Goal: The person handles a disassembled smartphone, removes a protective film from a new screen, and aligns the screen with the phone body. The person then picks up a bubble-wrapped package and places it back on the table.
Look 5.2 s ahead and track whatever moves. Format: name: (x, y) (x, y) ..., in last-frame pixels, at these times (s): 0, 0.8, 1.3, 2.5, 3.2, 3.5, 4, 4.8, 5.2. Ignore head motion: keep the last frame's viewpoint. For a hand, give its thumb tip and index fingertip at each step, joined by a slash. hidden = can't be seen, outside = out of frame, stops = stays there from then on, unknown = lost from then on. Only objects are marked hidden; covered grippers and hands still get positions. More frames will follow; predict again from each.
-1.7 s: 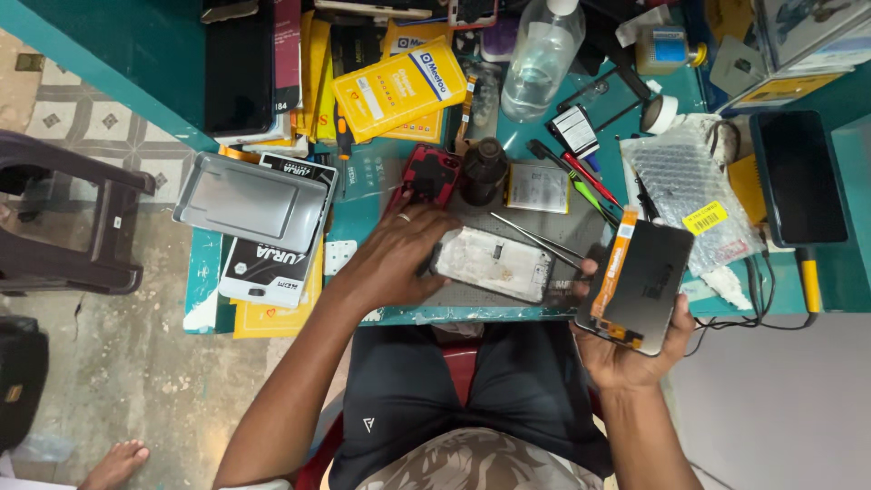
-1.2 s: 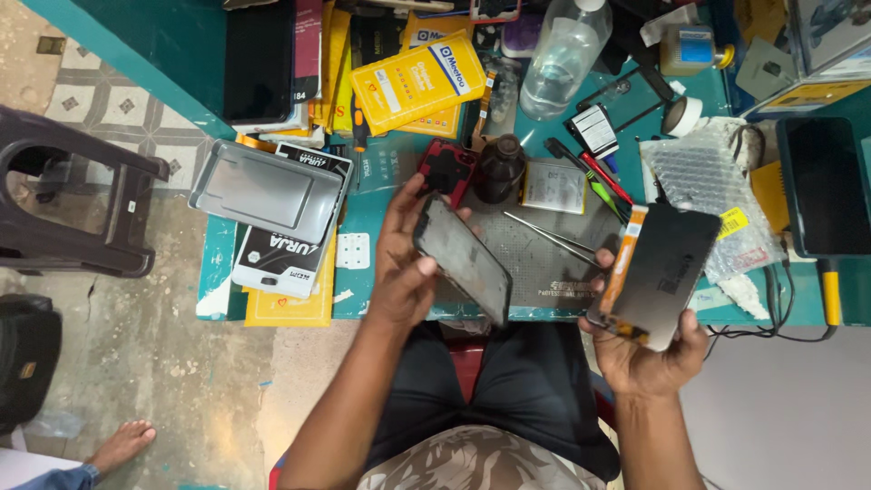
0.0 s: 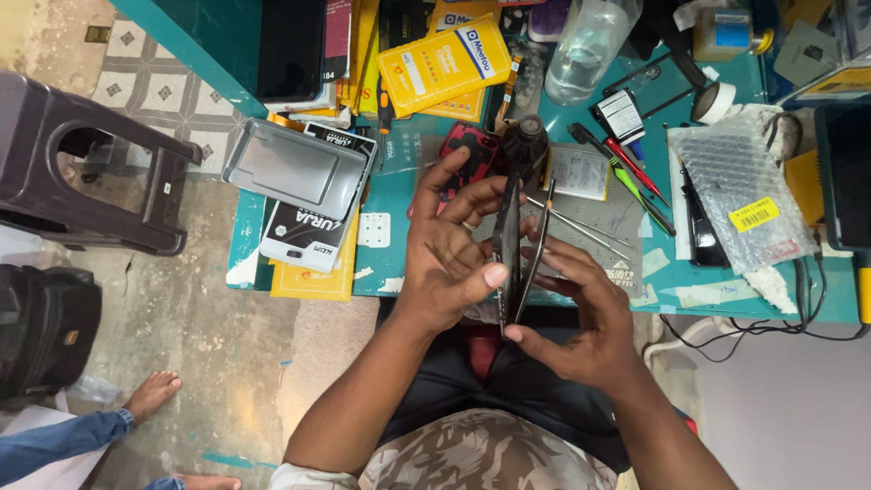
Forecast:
replacement phone screen with printed film: (536, 253) (520, 254) (514, 267) (521, 283) (514, 278) (466, 258) (506, 269) (531, 267) (531, 272)
disassembled phone body: (508, 256) (508, 256) (506, 270) (514, 287) hidden hidden hidden hidden hidden
left hand: (500, 272)/(462, 153) (501, 272)/(487, 177) (459, 207)/(502, 202) (474, 247)/(549, 250) (460, 255)/(502, 180) (410, 254)/(428, 173) (492, 252)/(516, 229) (534, 280)/(472, 182) (539, 289)/(468, 188)
right hand: (509, 333)/(545, 253) (504, 342)/(521, 271) (519, 331)/(510, 260) (520, 356)/(522, 317) (512, 373)/(518, 343) (482, 352)/(503, 310) (536, 329)/(543, 290) (632, 337)/(615, 324) (644, 323)/(608, 336)

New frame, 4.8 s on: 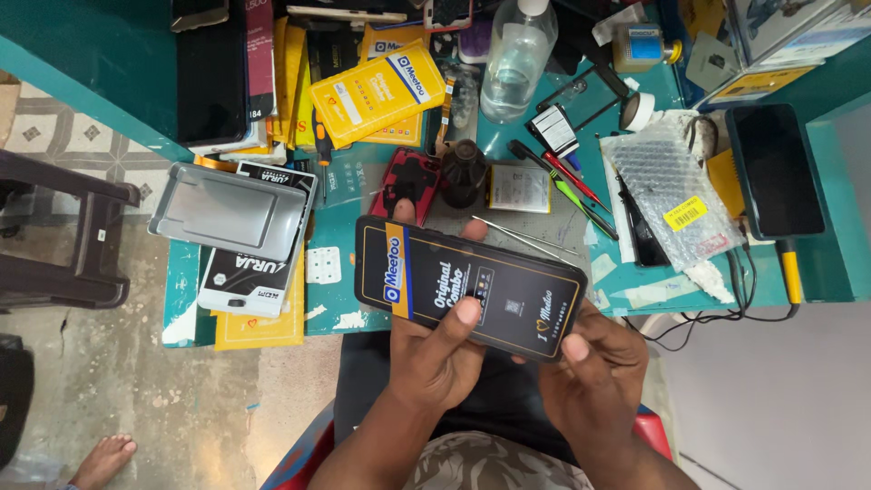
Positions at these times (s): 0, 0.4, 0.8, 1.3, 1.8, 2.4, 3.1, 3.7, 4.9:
replacement phone screen with printed film: (470, 287) (471, 292) (485, 295) (506, 303) (522, 336) (486, 285) (510, 279) (521, 275) (500, 275)
disassembled phone body: hidden hidden hidden (497, 296) (511, 320) (505, 303) (498, 283) (513, 276) (511, 271)
left hand: (470, 302)/(404, 207) (475, 310)/(400, 214) (508, 324)/(462, 234) (466, 319)/(467, 265) (476, 350)/(483, 309) (445, 259)/(449, 219) (499, 325)/(471, 231) (522, 322)/(477, 217) (502, 303)/(470, 219)
right hand: (573, 345)/(556, 334) (583, 330)/(553, 346) (563, 318)/(574, 277) (547, 334)/(534, 304) (531, 361)/(538, 329) (542, 344)/(551, 327) (551, 329)/(527, 306) (548, 329)/(519, 324) (532, 331)/(563, 319)

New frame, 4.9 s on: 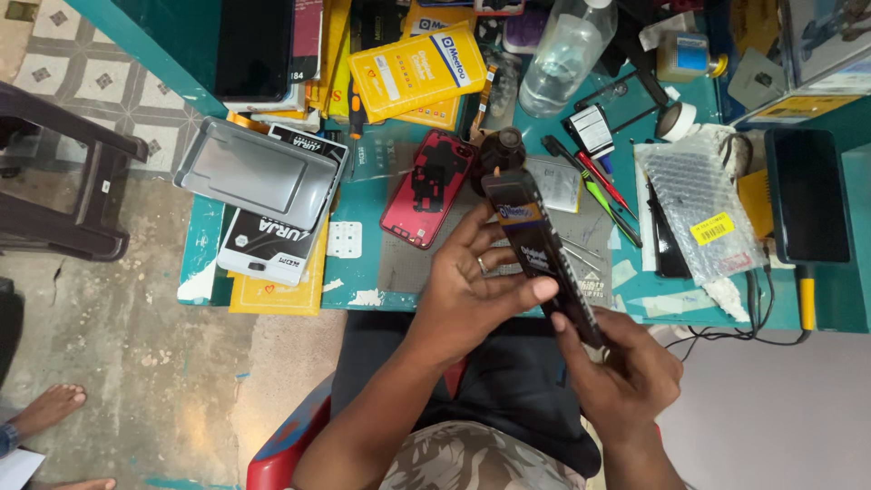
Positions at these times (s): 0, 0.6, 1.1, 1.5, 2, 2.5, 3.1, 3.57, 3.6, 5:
replacement phone screen with printed film: (539, 261) (528, 280) hidden hidden hidden hidden hidden hidden hidden hidden
disassembled phone body: (550, 259) (534, 276) (489, 278) (500, 284) (498, 283) (500, 284) (500, 277) (482, 293) (481, 294) (450, 299)
left hand: (544, 289)/(513, 203) (506, 294)/(512, 196) (398, 235)/(499, 215) (439, 279)/(522, 230) (440, 269)/(525, 223) (452, 291)/(529, 232) (460, 285)/(528, 231) (432, 300)/(496, 238) (430, 302)/(493, 238) (412, 301)/(469, 254)
right hand: (562, 321)/(596, 312) (558, 342)/(574, 333) (520, 353)/(535, 323) (492, 322)/(502, 306) (494, 325)/(505, 308) (495, 333)/(498, 310) (499, 334)/(498, 311) (483, 337)/(481, 313) (482, 338)/(479, 313) (463, 349)/(452, 329)

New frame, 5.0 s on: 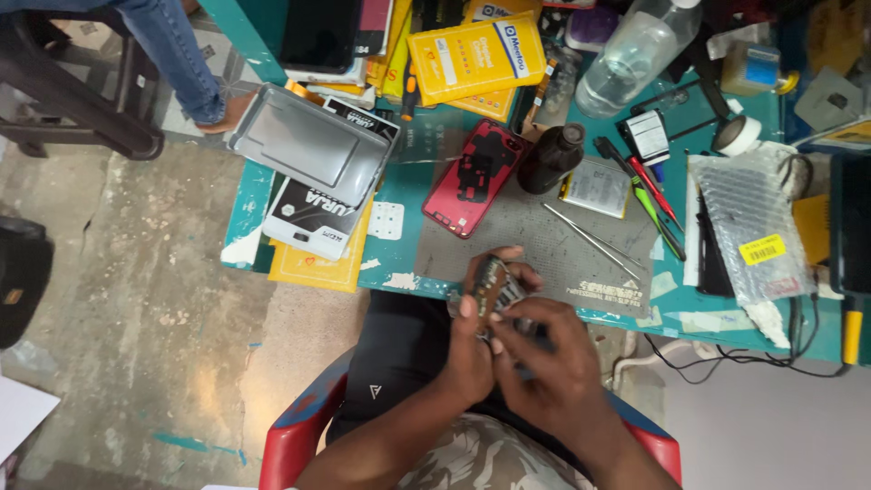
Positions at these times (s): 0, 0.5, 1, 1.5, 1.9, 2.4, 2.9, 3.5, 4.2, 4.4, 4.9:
disassembled phone body: (495, 295) (491, 312) (494, 304) (512, 311) (513, 315) (515, 315) (524, 313) (512, 288) (546, 280) (538, 285) (548, 291)
silver phone battery: (596, 189) (595, 193) (660, 174) (545, 327) (538, 327) (538, 333) (543, 336) (530, 305) hidden hidden hidden
left hand: (461, 295)/(516, 252) (422, 261)/(503, 243) (420, 255)/(504, 234) (450, 306)/(521, 244) (460, 314)/(525, 248) (474, 320)/(534, 248) (501, 320)/(542, 249) (450, 248)/(525, 224) (508, 263)/(509, 222) (511, 262)/(499, 238) (539, 273)/(509, 255)
right hand: (502, 347)/(495, 326) (592, 218)/(597, 166) (665, 170)/(687, 138) (525, 351)/(538, 282) (515, 352)/(537, 289) (517, 360)/(525, 286) (524, 359)/(526, 282) (516, 344)/(531, 293) (563, 319)/(573, 296) (562, 324)/(567, 297) (567, 295)/(565, 290)

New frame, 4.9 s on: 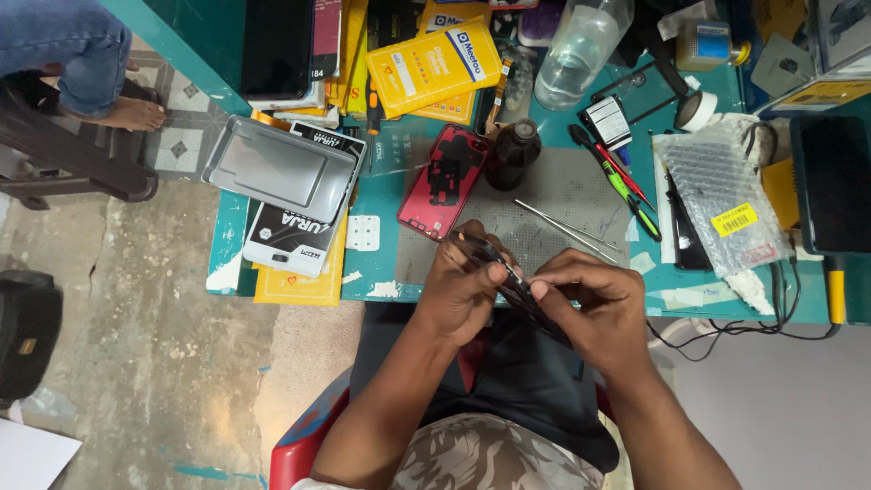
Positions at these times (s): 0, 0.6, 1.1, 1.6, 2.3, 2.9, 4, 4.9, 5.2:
left hand: (504, 268)/(477, 254) (507, 266)/(486, 251) (516, 262)/(499, 254) (518, 261)/(504, 252) (516, 254)/(507, 252) (518, 250)/(509, 246) (512, 235)/(507, 233) stops
right hand: (535, 287)/(533, 282) (533, 290)/(531, 285) (535, 291)/(537, 289) (537, 292)/(539, 289) (535, 286)/(536, 286) (535, 281)/(536, 283) (531, 265)/(531, 268) stops

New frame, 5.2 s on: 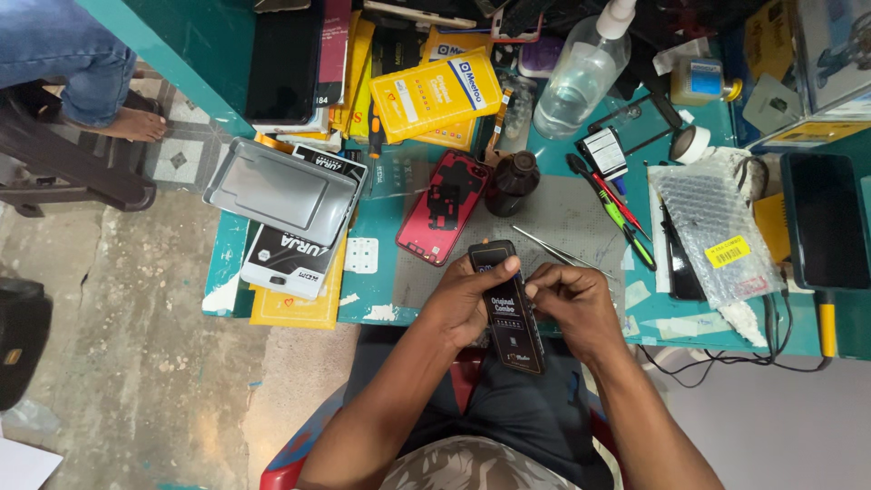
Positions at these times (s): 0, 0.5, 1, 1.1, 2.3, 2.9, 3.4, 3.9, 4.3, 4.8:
replacement phone screen with printed film: (506, 306) (506, 306) (506, 305) (506, 306) (516, 265) (411, 288) (383, 311) (370, 316) (354, 325) (355, 329)
small brown bottle: (512, 182) (512, 182) (512, 182) (512, 182) (512, 182) (540, 141) (555, 129) stops
metal tweezers: (553, 249) (553, 249) (553, 249) (553, 249) (553, 249) (553, 249) (553, 249) (591, 203) (595, 217) (595, 217)
red phone back cover: (444, 206) (444, 206) (444, 206) (444, 206) (444, 206) (444, 206) (444, 206) (444, 206) (440, 207) (471, 227)
left hand: (511, 261)/(505, 258) (511, 262)/(506, 258) (512, 261)/(505, 259) (512, 261)/(505, 258) (520, 280)/(506, 258) (417, 301)/(407, 282) (388, 324)/(376, 296) (373, 331)/(361, 305) (357, 339)/(346, 314) (360, 344)/(351, 322)
right hand: (528, 292)/(528, 292) (528, 291)/(529, 292) (528, 291)/(528, 292) (528, 291)/(528, 292) (523, 293)/(556, 247) (509, 170)/(586, 114) (547, 228)/(575, 208) (582, 223)/(585, 212) (436, 291)/(435, 264) (490, 264)/(503, 253)

